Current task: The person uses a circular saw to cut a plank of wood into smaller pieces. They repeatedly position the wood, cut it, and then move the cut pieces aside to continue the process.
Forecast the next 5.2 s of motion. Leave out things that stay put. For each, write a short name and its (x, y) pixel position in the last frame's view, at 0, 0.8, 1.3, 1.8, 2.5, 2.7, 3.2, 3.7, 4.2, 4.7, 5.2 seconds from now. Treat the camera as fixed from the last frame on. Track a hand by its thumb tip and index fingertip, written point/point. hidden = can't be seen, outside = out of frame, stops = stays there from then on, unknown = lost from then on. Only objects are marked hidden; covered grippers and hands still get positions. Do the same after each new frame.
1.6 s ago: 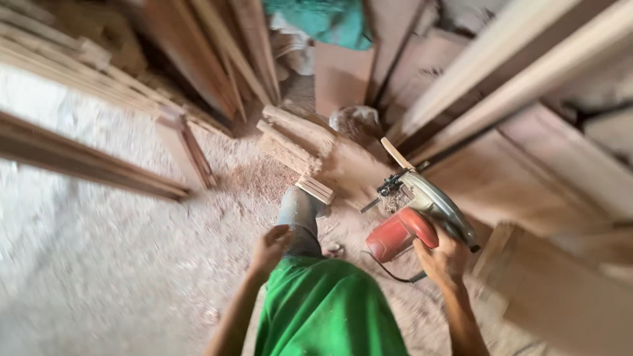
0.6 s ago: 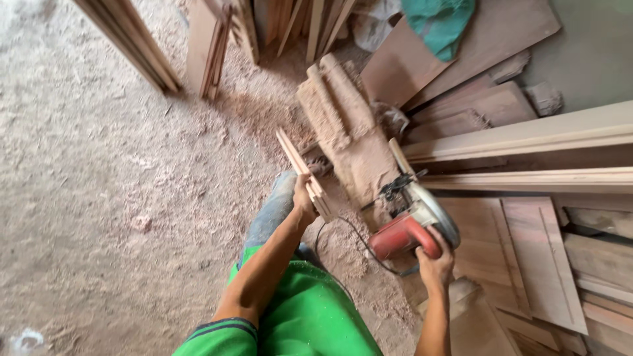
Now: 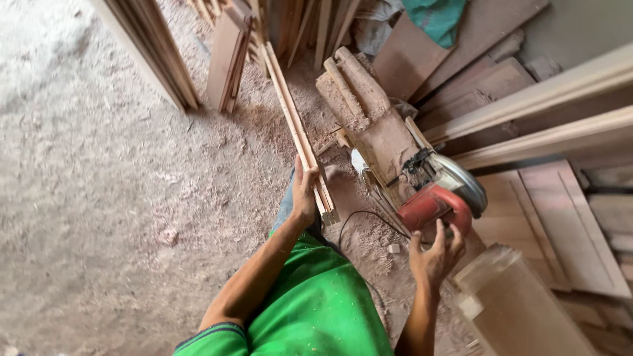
narrow wooden plank with slotted ends: (301, 140) (280, 175) (226, 164) (221, 139) (180, 65) (154, 63) (148, 124) (140, 138) (158, 137) (206, 156) (220, 156)
left hand: (313, 171)/(301, 152) (262, 160)/(287, 166) (188, 134)/(238, 163) (194, 98)/(219, 96) (226, 96)/(252, 103) (191, 87)/(218, 93) (143, 93)/(140, 104) (136, 113)/(134, 119) (162, 119)/(163, 124) (207, 135)/(215, 139) (230, 141)/(244, 150)
right hand: (416, 235)/(438, 220) (308, 232)/(324, 208) (254, 193)/(270, 170) (243, 180)/(259, 165) (204, 121)/(227, 98) (195, 133)/(214, 101) (285, 153)/(314, 139) (256, 163)/(284, 147) (243, 192)/(264, 154) (318, 215)/(310, 182) (326, 229)/(340, 199)

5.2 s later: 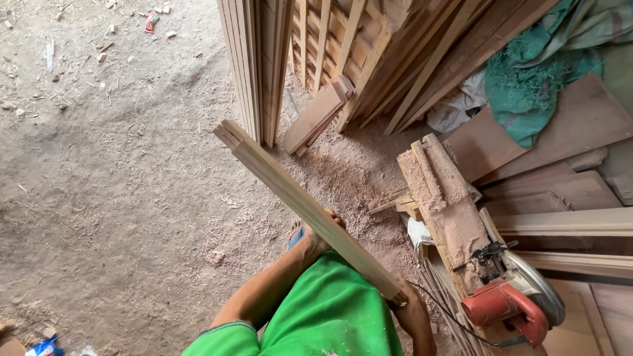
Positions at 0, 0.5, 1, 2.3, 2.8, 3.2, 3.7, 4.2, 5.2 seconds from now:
narrow wooden plank with slotted ends: (309, 210) (320, 203) (303, 169) (314, 126) stops
wide wooden board with notched corner: outside outside outside outside outside outside outside outside (425, 242)
left hand: (321, 200)/(333, 211) (304, 181)/(327, 180) (290, 132)/(318, 139) (376, 207)/(376, 212) (409, 271)/(404, 273) (415, 306)/(407, 305) (455, 346)/(450, 351) (410, 274)/(419, 267) (385, 244)/(382, 248)
right hand: (385, 298)/(401, 272) (346, 236)/(355, 231) (310, 184)/(320, 177) (423, 346)/(424, 345) outside outside outside outside (418, 280)/(412, 275)

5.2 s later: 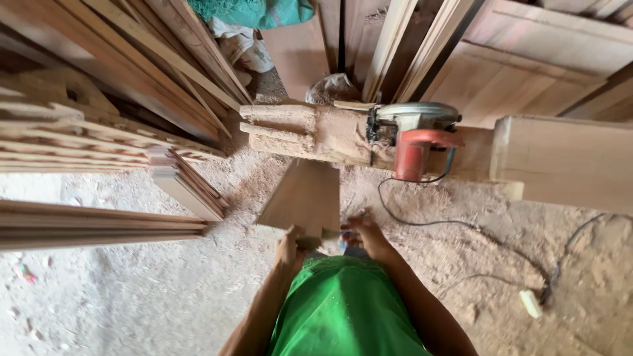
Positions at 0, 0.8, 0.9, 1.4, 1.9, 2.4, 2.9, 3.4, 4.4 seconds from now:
red and silver circular saw: (417, 136) (417, 136) (417, 136) (416, 132) (441, 152) (402, 200) (393, 200) (373, 199) (326, 197)
wide wooden board with notched corner: (303, 200) (351, 170) (350, 167) (341, 164) (335, 167) stops
left hand: (301, 221)/(306, 224) (360, 156)/(326, 171) (357, 153)/(318, 170) (349, 149)/(321, 160) (310, 193)/(312, 193) (362, 190)/(345, 175) (350, 194)/(343, 176) (332, 192)/(327, 177) (288, 188)/(285, 178)
right hand: (346, 214)/(343, 213) (433, 151)/(444, 118) (432, 148)/(439, 113) (424, 148)/(421, 136) (445, 172)/(443, 158) (419, 224)/(412, 210) (411, 221)/(408, 209) (390, 217)/(384, 210) (335, 219)/(329, 204)

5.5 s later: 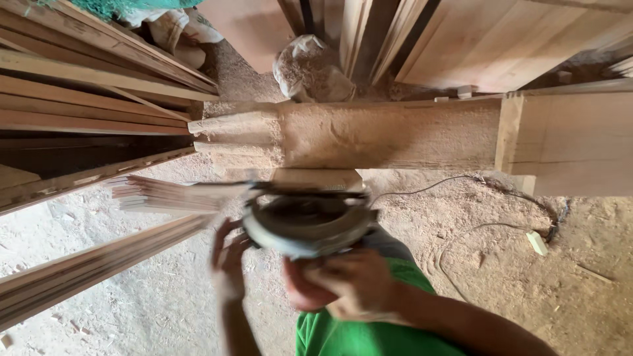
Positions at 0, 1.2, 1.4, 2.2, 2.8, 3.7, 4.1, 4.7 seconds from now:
red and silver circular saw: (307, 233) (359, 223) (352, 220) (310, 219) (286, 222) (438, 238) (492, 267) (498, 284)
wide wooden board with notched corner: (316, 178) (316, 178) (316, 178) (316, 178) (316, 178) (313, 183) (329, 200) (366, 206)
left hand: (237, 243)/(232, 220) (313, 223)/(306, 204) (304, 221)/(297, 203) (264, 226)/(255, 207) (241, 224)/(233, 206) (315, 164)/(304, 162) (343, 205)/(306, 195) (354, 214)/(371, 191)
right hand: (332, 295)/(310, 274) (386, 264)/(374, 252) (380, 262)/(368, 250) (332, 253)/(326, 246) (302, 256)/(292, 247) (428, 278)/(419, 250) (469, 308)/(467, 283) (474, 316)/(476, 295)

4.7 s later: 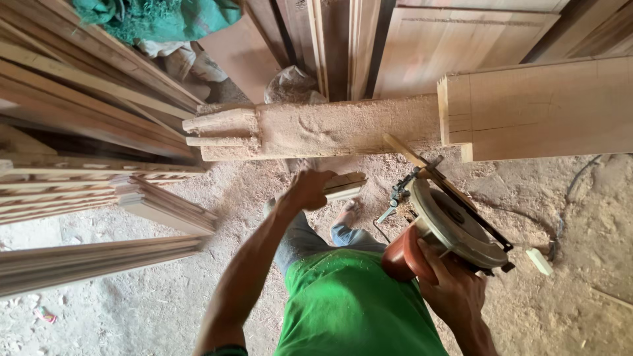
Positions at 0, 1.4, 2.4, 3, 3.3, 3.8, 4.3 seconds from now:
red and silver circular saw: (443, 231) (361, 184) (312, 185) (281, 190) (267, 191) (293, 180) (372, 190)
wide wooden board with notched corner: (331, 186) (284, 163) stops
left hand: (321, 195)/(337, 173) (322, 185)/(308, 169) (275, 193)/(271, 180) (244, 197)/(242, 188) (228, 197)/(226, 187) (226, 216)/(234, 211) (326, 193)/(313, 180)
right hand: (427, 269)/(422, 242) (378, 209)/(370, 198) (314, 210)/(308, 201) (282, 220)/(277, 207) (268, 219)/(256, 203) (307, 228)/(295, 206) (383, 223)/(371, 203)

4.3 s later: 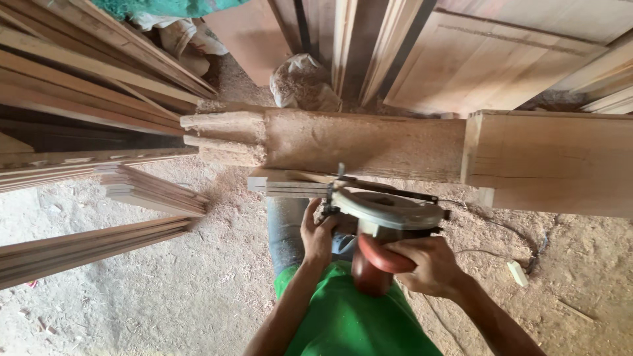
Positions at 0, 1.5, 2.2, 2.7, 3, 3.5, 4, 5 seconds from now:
red and silver circular saw: (384, 225) (346, 221) (309, 217) (288, 218) (282, 217) (266, 221) (409, 244) (457, 263)
left hand: (335, 218)/(321, 198) (299, 222)/(294, 206) (265, 222)/(258, 206) (247, 218)/(242, 202) (239, 219)/(234, 203) (217, 231)/(205, 213) (401, 273)/(433, 238) (307, 169)/(310, 148)
right hand: (393, 267)/(384, 246) (370, 261)/(362, 245) (332, 253)/(326, 242) (304, 255)/(297, 247) (298, 253)/(291, 242) (279, 257)/(265, 238) (388, 289)/(387, 269) (429, 298)/(423, 265)

